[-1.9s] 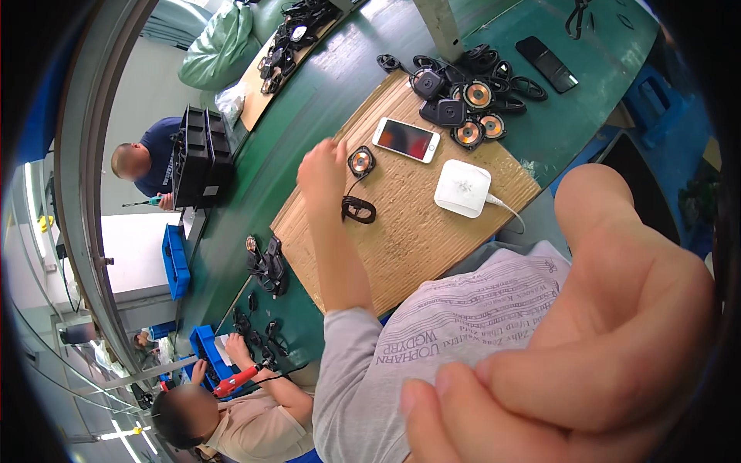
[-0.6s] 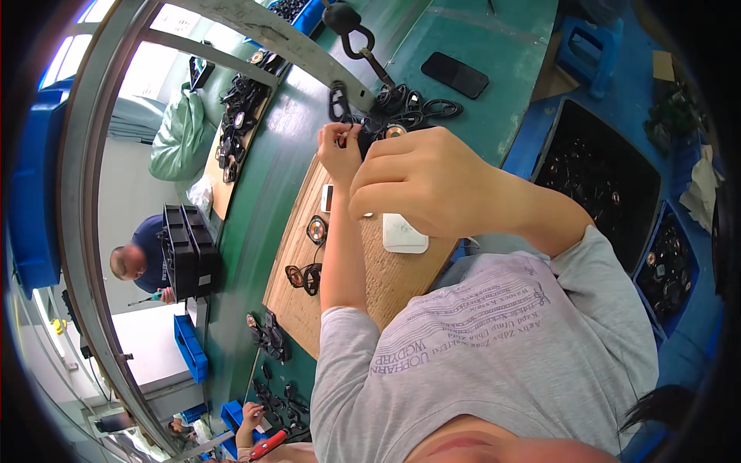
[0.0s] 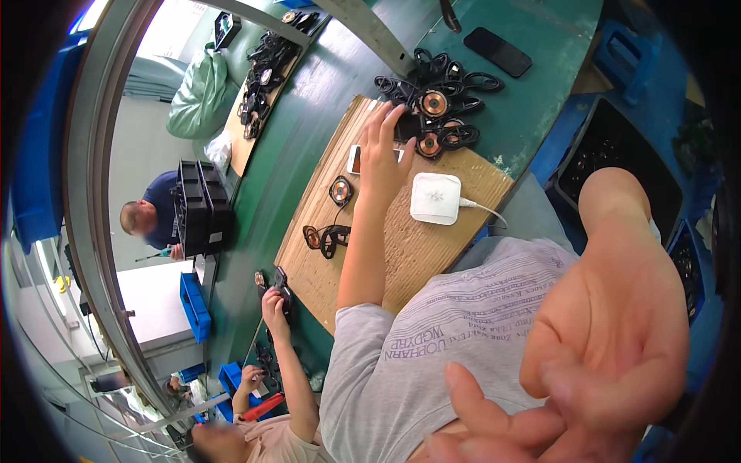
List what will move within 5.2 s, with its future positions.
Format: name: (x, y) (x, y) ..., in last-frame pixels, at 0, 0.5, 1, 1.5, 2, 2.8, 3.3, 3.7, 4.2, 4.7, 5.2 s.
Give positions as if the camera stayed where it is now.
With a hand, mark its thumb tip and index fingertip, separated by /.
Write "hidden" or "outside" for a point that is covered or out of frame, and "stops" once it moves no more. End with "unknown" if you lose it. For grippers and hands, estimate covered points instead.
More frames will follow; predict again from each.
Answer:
black wireless charger with coiled cable: (323, 238) (323, 238) (308, 247) (309, 240) (322, 238) (320, 232) (317, 239) (285, 220) (338, 226) (353, 217) (347, 232)
left hand: (415, 143)/(408, 109) (351, 209)/(334, 191) (325, 224)/(310, 213) (319, 228)/(305, 218) (320, 227)/(309, 217) (312, 233)/(304, 223) (335, 242)/(328, 228) (339, 224)/(327, 214) (374, 224)/(370, 206) (395, 228)/(374, 209) (380, 222)/(376, 211)
right hand: (563, 295)/(529, 355) (560, 335)/(521, 379) (412, 306)/(390, 359) (367, 221)/(365, 234) (472, 364)/(474, 365) (467, 310)/(445, 323) (349, 224)/(356, 210) (329, 198)/(319, 190) (399, 217)/(380, 214) (405, 219)/(398, 210) (398, 233)/(396, 224)

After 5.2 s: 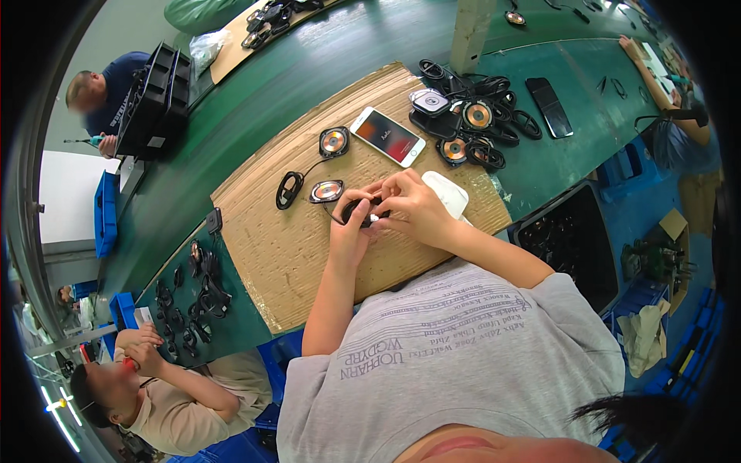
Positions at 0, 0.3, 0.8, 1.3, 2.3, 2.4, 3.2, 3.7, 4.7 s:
white square power hub: (446, 194) (446, 194) (426, 216) (418, 217) (397, 232) (396, 231) (387, 235) stops
black wireless charger with coiled cable: (345, 203) (351, 209) (361, 213) (359, 213) (342, 212) (341, 212) (298, 249) stops
black wireless charger with coiled cable: (314, 163) (314, 163) (314, 163) (314, 163) (314, 163) (314, 163) (293, 167) (294, 179) (290, 195)
left hand: (366, 202)/(365, 188) (380, 213)/(379, 213) (392, 231)/(388, 231) (389, 224)/(382, 218) (355, 197)/(335, 166) (354, 200)/(334, 168) (289, 171)/(289, 171) (332, 188)/(321, 187) (334, 195)/(327, 194)
right hand: (379, 220)/(381, 211) (403, 214)/(397, 195) (444, 243)/(423, 217) (436, 246)/(414, 218) (417, 256)/(390, 229) (416, 257)/(389, 230) (396, 221)/(381, 198) (353, 185)/(345, 172) (371, 216)/(358, 187)

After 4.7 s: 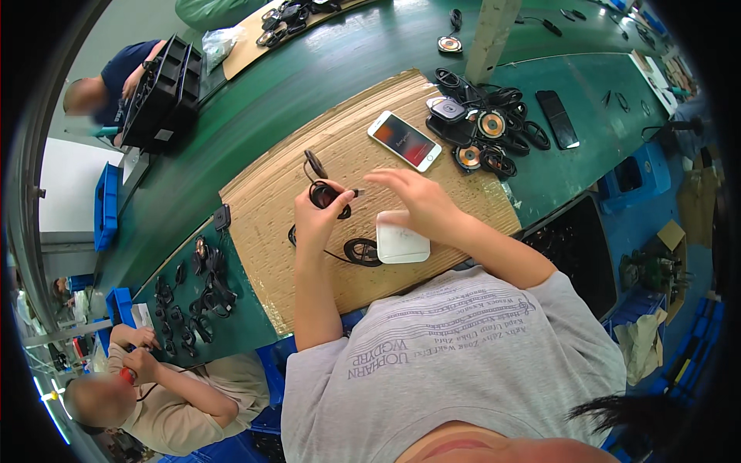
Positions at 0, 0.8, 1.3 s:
white square power hub: (403, 237) (409, 221) (407, 223)
black wireless charger with coiled cable: (324, 188) (341, 181) (344, 184)
left hand: (351, 195)/(344, 193) (375, 202)/(366, 200) (380, 205)/(370, 204)
right hand: (387, 217)/(376, 188) (415, 250)/(405, 220) (414, 251)/(403, 225)

